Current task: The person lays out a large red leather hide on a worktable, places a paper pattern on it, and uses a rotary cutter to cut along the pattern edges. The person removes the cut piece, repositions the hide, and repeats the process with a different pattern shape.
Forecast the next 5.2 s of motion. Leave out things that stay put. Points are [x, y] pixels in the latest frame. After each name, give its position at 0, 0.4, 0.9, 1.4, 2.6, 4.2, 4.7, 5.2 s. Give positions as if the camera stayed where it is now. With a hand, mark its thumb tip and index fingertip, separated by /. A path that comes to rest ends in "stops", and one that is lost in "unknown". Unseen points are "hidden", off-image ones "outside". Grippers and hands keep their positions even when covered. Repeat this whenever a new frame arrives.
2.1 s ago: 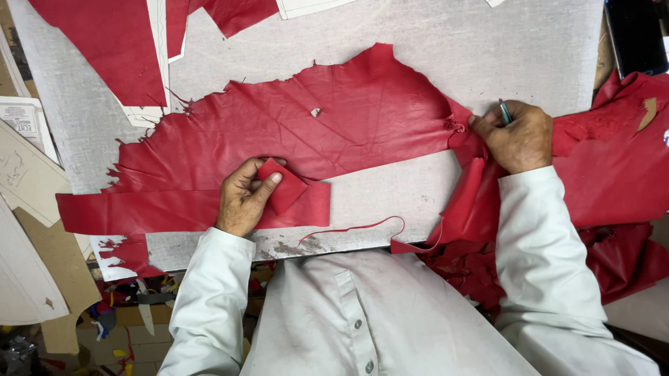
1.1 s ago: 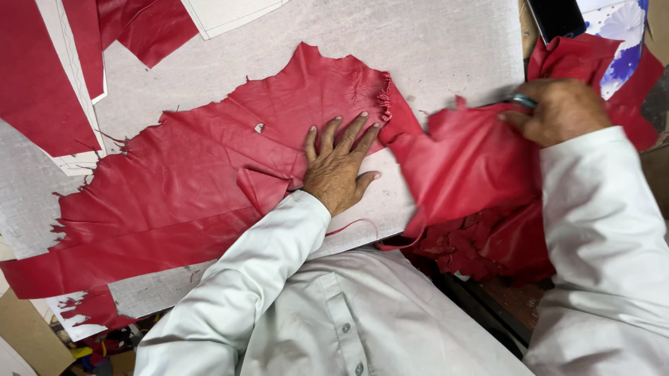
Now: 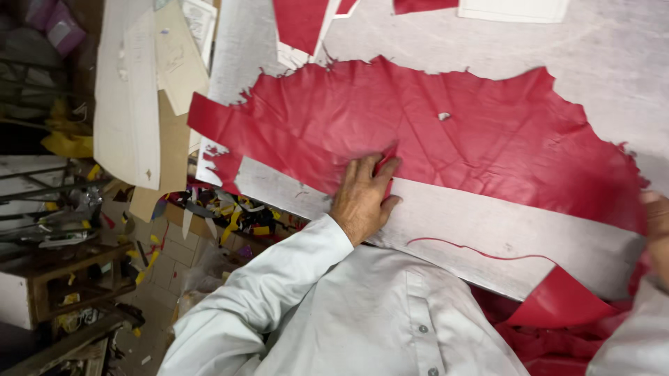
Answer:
long red leather strip: [298, 157] [376, 241] [388, 228] [397, 167] [398, 153] outside outside outside
left hand: [401, 204]/[403, 159] [375, 315]/[391, 306] [282, 188]/[292, 171] [249, 134]/[253, 125] [245, 113]/[242, 101] [287, 3]/outside [336, 159]/[327, 147] [342, 162]/[336, 151]

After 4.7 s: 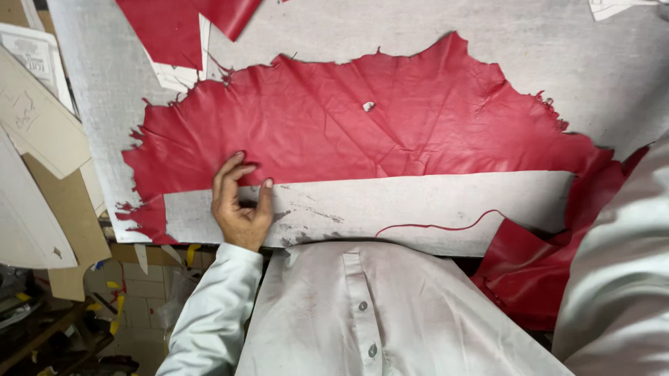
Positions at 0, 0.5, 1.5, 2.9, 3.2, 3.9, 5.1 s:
pointed printed cardboard pattern: hidden hidden [504, 133] outside stops
shaped red suede panel: outside outside outside outside outside outside [359, 146]
left hand: [269, 178]/[255, 168] [278, 178]/[267, 168] [336, 212]/[335, 199] outside outside outside [273, 172]/[262, 145]

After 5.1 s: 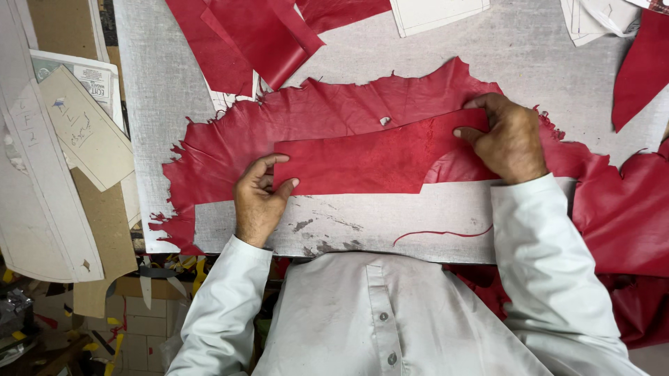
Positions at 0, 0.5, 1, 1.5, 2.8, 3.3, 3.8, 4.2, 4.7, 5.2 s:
teal-handled cutting knife: hidden hidden hidden hidden hidden [542, 101] [220, 155] [197, 128] [198, 157] [241, 162]
shaped red suede panel: [376, 160] [465, 120] [320, 153] [300, 161] [305, 157] stops
left hand: [299, 182]/[291, 157] [397, 206]/[383, 199] [238, 178]/[218, 168] [216, 189]/[207, 181] [286, 214]/[261, 194] [287, 209]/[265, 187] [288, 207]/[264, 183] [289, 204]/[265, 183] [261, 202]/[242, 186] [242, 189]/[212, 170]
right hand: [451, 133]/[464, 103] [482, 132]/[489, 146] [414, 161]/[430, 141] [404, 161]/[400, 155] outside [507, 121]/[514, 118] [243, 148]/[213, 154] [226, 177]/[203, 186] [206, 148]/[196, 146] [237, 171]/[216, 161]

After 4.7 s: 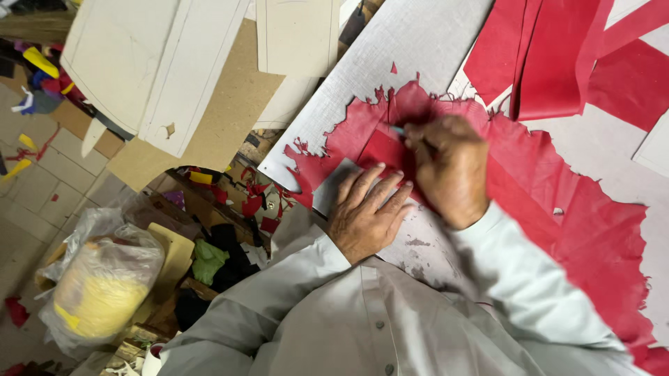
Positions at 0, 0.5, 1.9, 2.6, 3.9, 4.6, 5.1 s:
teal-handled cutting knife: [408, 134] [429, 164] [499, 170] [581, 269] [454, 262] [406, 199] [483, 251]
left hand: [405, 206]/[404, 181] [390, 177]/[385, 143] [457, 214]/[459, 155] [471, 226]/[461, 145] [395, 171]/[433, 174] [396, 156]/[438, 178] [403, 185]/[445, 183]
right hand: [416, 128]/[413, 121] [408, 163]/[403, 142] [480, 155]/[483, 147] [560, 262]/[564, 244] [457, 277]/[457, 256] [379, 199]/[373, 177] [465, 249]/[459, 227]

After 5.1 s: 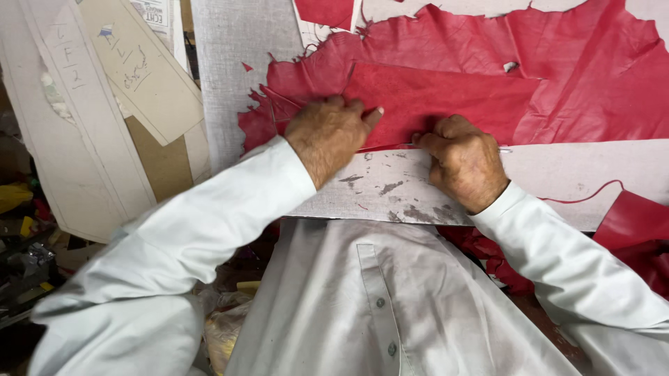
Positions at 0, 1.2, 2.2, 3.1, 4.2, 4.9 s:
teal-handled cutting knife: [460, 147] [564, 152] [514, 122] [388, 146] [393, 124] [366, 61]
shaped red suede panel: [418, 104] [418, 104] [429, 150] outside hidden hidden
left hand: [344, 140]/[381, 110] [349, 175]/[360, 162] [348, 162]/[308, 74] [291, 11]/outside outside [343, 73]/[314, 66]
right hand: [443, 156]/[420, 141] [536, 153]/[518, 139] [488, 160]/[483, 120] [366, 170]/[373, 181] [378, 130]/[378, 94] [371, 75]/[361, 41]

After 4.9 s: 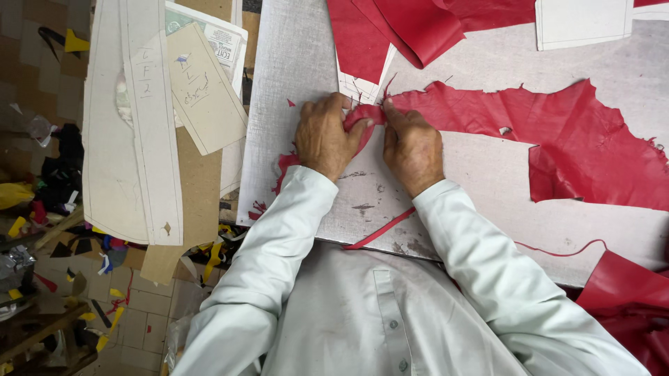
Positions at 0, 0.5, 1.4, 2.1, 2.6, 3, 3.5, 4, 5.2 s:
large red leather hide: [575, 144] [575, 144] [575, 144] [571, 142] [444, 172] [425, 152] [410, 179] [410, 145] [421, 150]
teal-handled cutting knife: [389, 113] [399, 153] [457, 275] outside [623, 186] outside outside outside hidden
ragged red leather scrap: [361, 117] [296, 166] [445, 259] hidden hidden hidden hidden hidden hidden
thin red leather trimming: [382, 230] [382, 230] [436, 211] hidden hidden hidden hidden hidden hidden
left hand: [369, 119]/[346, 111] [298, 149]/[285, 141] [440, 253]/[447, 247] [491, 122]/[480, 102] [360, 115]/[357, 93] [362, 138]/[349, 101] [351, 96]/[352, 98] [409, 170]/[394, 130] [403, 228]/[384, 179]
right hand: [391, 124]/[387, 97] [399, 167]/[387, 141] [451, 283]/[453, 264] [653, 172]/outside [606, 182]/[628, 192] [649, 261]/outside outside outside unknown

